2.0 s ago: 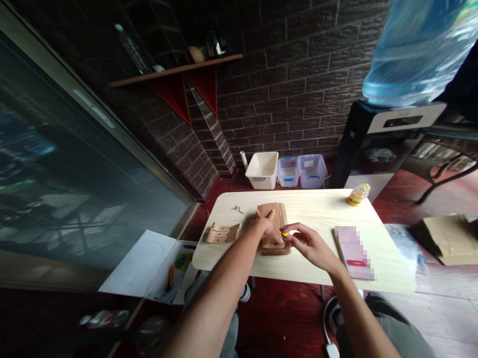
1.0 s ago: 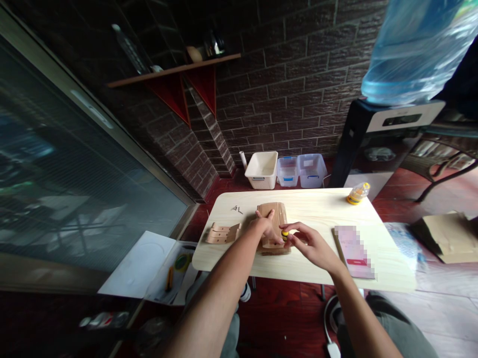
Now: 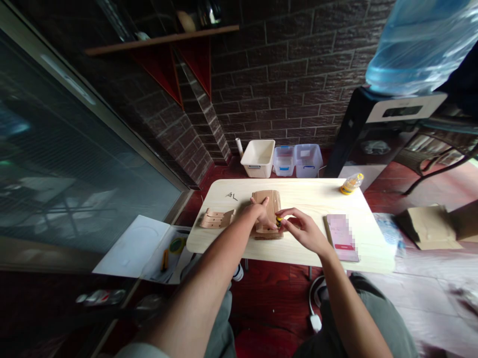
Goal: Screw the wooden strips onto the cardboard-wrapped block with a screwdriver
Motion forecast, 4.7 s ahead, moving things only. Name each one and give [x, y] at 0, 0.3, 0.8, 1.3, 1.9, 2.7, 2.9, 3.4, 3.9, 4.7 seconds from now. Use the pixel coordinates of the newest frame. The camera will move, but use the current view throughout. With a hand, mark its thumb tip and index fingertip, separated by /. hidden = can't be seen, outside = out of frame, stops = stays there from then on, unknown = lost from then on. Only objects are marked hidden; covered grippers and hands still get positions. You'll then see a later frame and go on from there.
small yellow and black screwdriver: [279, 221] [280, 223] [280, 224] [279, 223] [280, 224] [276, 227] [276, 228] [273, 230] stops
right hand: [284, 223]/[281, 221] [285, 224]/[281, 221] [285, 224]/[279, 220] [284, 226]/[279, 221] [285, 225]/[279, 221] [282, 226]/[270, 222] [278, 226]/[277, 224] [272, 230]/[276, 225] [274, 238]/[274, 230] [272, 238]/[271, 229]

